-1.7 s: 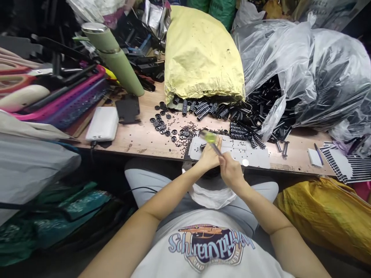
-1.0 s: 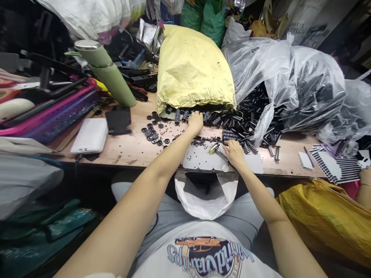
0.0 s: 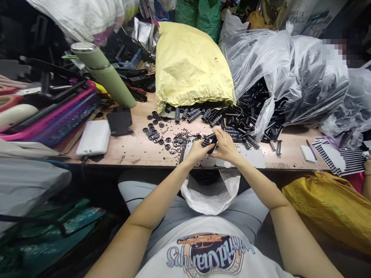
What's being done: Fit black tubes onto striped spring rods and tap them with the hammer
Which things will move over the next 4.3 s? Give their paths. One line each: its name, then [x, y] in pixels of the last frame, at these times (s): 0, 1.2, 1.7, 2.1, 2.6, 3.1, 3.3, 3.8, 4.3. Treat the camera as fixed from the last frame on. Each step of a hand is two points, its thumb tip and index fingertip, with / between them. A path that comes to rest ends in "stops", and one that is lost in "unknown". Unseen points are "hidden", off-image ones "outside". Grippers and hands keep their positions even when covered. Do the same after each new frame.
small hammer with yellow-green head: [238, 162] [238, 162] [238, 162] [238, 162] [233, 157] [235, 157] [215, 162] [235, 152] [241, 160]
striped spring rod: [205, 143] [204, 159] [209, 160] [206, 160] [201, 157] [208, 156] [207, 157] hidden hidden
black tube: [212, 137] [215, 160] [210, 161] [207, 160] [208, 154] hidden hidden hidden hidden
black tube: hidden [210, 137] [210, 137] [210, 137] [210, 137] [210, 137] [210, 137] [212, 135] [224, 147]
left hand: [215, 145]/[211, 145] [209, 139]/[216, 140] [212, 137]/[215, 149] [206, 137]/[215, 148] [206, 158]/[209, 151] [219, 162]/[218, 151] [221, 164]/[220, 151] [210, 142]/[210, 144] [219, 135]/[220, 134]
right hand: [211, 154]/[214, 129] [207, 180]/[216, 142] [203, 179]/[209, 143] [201, 173]/[208, 144] [231, 156]/[233, 156] [233, 161]/[233, 165] [218, 163]/[219, 165] [234, 153]/[237, 155] [217, 155]/[227, 135]

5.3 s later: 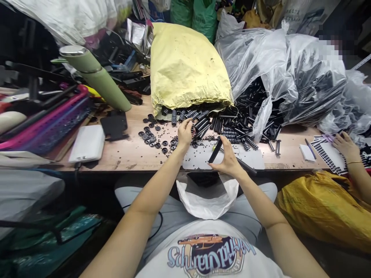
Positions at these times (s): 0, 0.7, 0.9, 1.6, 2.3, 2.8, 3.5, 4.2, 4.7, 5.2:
small hammer with yellow-green head: [239, 161] [239, 161] [239, 161] [233, 158] [216, 165] [237, 157] [241, 161] stops
black tube: [215, 151] [208, 158] [209, 159] [213, 157] hidden hidden hidden hidden hidden hidden
striped spring rod: [191, 124] [206, 157] [207, 158] [205, 159] [205, 159] [211, 193] hidden hidden hidden hidden
black tube: hidden hidden hidden hidden hidden hidden [216, 135] [246, 161] [260, 166] [232, 167]
striped spring rod: hidden hidden hidden hidden hidden hidden hidden hidden [252, 144] [198, 150]
left hand: [190, 122]/[194, 119] [210, 141]/[212, 140] [212, 144]/[214, 144] [209, 160]/[214, 154] [220, 167]/[219, 153] [209, 143]/[210, 144] [215, 139]/[215, 141] [235, 165]/[238, 164] [250, 146]/[251, 146] [198, 155]/[205, 152]
right hand: [210, 161]/[220, 135] [204, 172]/[209, 139] [204, 173]/[210, 140] [234, 159]/[236, 157] [218, 168]/[220, 172] [235, 158]/[239, 160] [221, 155]/[228, 141] [258, 156]/[234, 162] [253, 171]/[259, 157] [226, 176]/[232, 155]

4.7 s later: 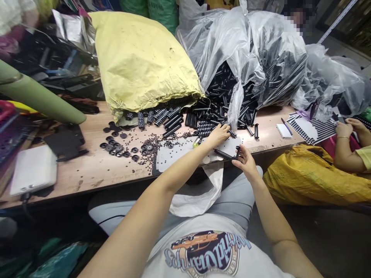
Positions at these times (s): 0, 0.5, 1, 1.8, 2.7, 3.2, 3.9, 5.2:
small hammer with yellow-green head: [212, 151] [212, 151] [212, 151] [212, 151] [215, 148] [201, 160] [217, 148] [221, 151]
black tube: [238, 153] [210, 160] [202, 159] [184, 159] [192, 153] hidden hidden hidden
striped spring rod: [230, 133] [173, 150] [180, 141] [182, 160] [184, 157] [184, 159] hidden hidden
left hand: [228, 135]/[229, 136] [173, 155]/[182, 151] [180, 146]/[182, 135] [182, 142]/[186, 146] [187, 158]/[194, 152] [200, 163]/[198, 149] [168, 129]/[171, 135] [160, 108]/[163, 113]
right hand: [231, 160]/[237, 145] [205, 170]/[210, 148] [195, 173]/[202, 146] [181, 176]/[179, 140] [215, 152]/[217, 155] [197, 164]/[199, 167] [216, 145]/[219, 147] [188, 173]/[188, 147]

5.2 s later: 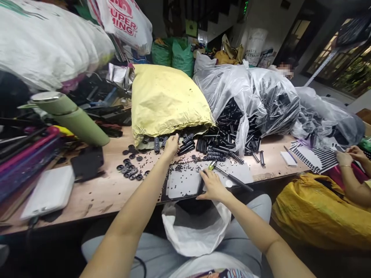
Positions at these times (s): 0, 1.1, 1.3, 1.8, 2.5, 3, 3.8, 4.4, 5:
black tube: [201, 184] [204, 176] [207, 176] [206, 177] hidden hidden hidden hidden hidden
striped spring rod: [176, 141] [201, 179] [200, 181] [199, 181] [209, 210] hidden hidden hidden hidden
black tube: hidden hidden hidden hidden hidden [252, 157] [206, 164] [209, 181] [206, 189]
striped spring rod: hidden hidden hidden hidden hidden [211, 152] [200, 168] [195, 181] [189, 185]
left hand: [178, 135]/[180, 139] [205, 178]/[204, 168] [202, 183]/[208, 175] [204, 183]/[209, 174] [215, 185]/[215, 185] [212, 159]/[212, 158] [209, 167]/[204, 172] [200, 181]/[198, 174] [186, 189]/[183, 187]
right hand: [196, 201]/[198, 172] [198, 192]/[201, 167] [214, 182]/[217, 168] [227, 185]/[229, 189] [228, 179]/[232, 180] [249, 156]/[249, 155] [211, 166]/[208, 171] [199, 200]/[205, 170] [199, 201]/[205, 173]

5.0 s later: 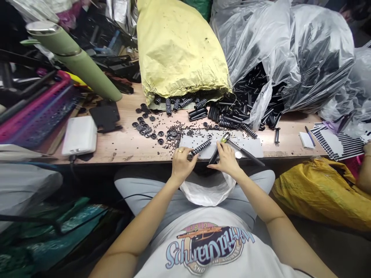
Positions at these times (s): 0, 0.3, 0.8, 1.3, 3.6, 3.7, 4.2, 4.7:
white open sack: [208, 187] [208, 187] [208, 187] [208, 187] [206, 182] [210, 182] [218, 185] [219, 188]
black tube: [214, 156] [217, 153] [211, 150] [215, 143] hidden hidden hidden hidden
striped spring rod: [199, 149] [199, 143] [208, 151] [212, 146] hidden hidden hidden hidden
left hand: [197, 152]/[194, 150] [197, 131]/[199, 133] [211, 133]/[213, 138] [218, 145]/[217, 136] [197, 203]/[199, 201] [205, 192]/[205, 196] [224, 199]/[220, 201] [229, 196]/[226, 197]
right hand: [207, 165]/[215, 141] [209, 166]/[220, 138] [205, 166]/[209, 131] [208, 157]/[214, 133] [206, 185]/[205, 183] [211, 188]/[209, 188] [231, 189]/[230, 188] [228, 191]/[229, 182]

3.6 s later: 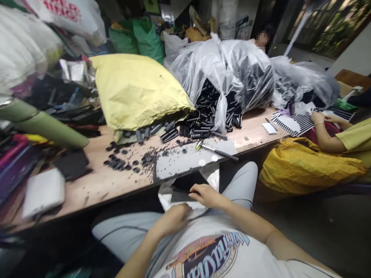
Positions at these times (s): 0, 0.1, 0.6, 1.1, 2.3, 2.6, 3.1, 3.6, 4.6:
white open sack: [189, 195] [193, 192] [200, 193] [199, 194] [194, 193] stops
striped spring rod: hidden hidden hidden hidden hidden [143, 145] [171, 154] [170, 156] [174, 164]
left hand: [187, 221]/[190, 218] [193, 206]/[195, 210] [212, 205]/[210, 209] [211, 198]/[210, 201] unknown
right hand: [189, 197]/[188, 196] [194, 198]/[193, 199] [209, 190]/[211, 190] [208, 193]/[209, 186] [176, 171]/[175, 154] [178, 167]/[178, 153] [178, 165]/[178, 151] [178, 165]/[179, 149] [176, 179]/[169, 147]

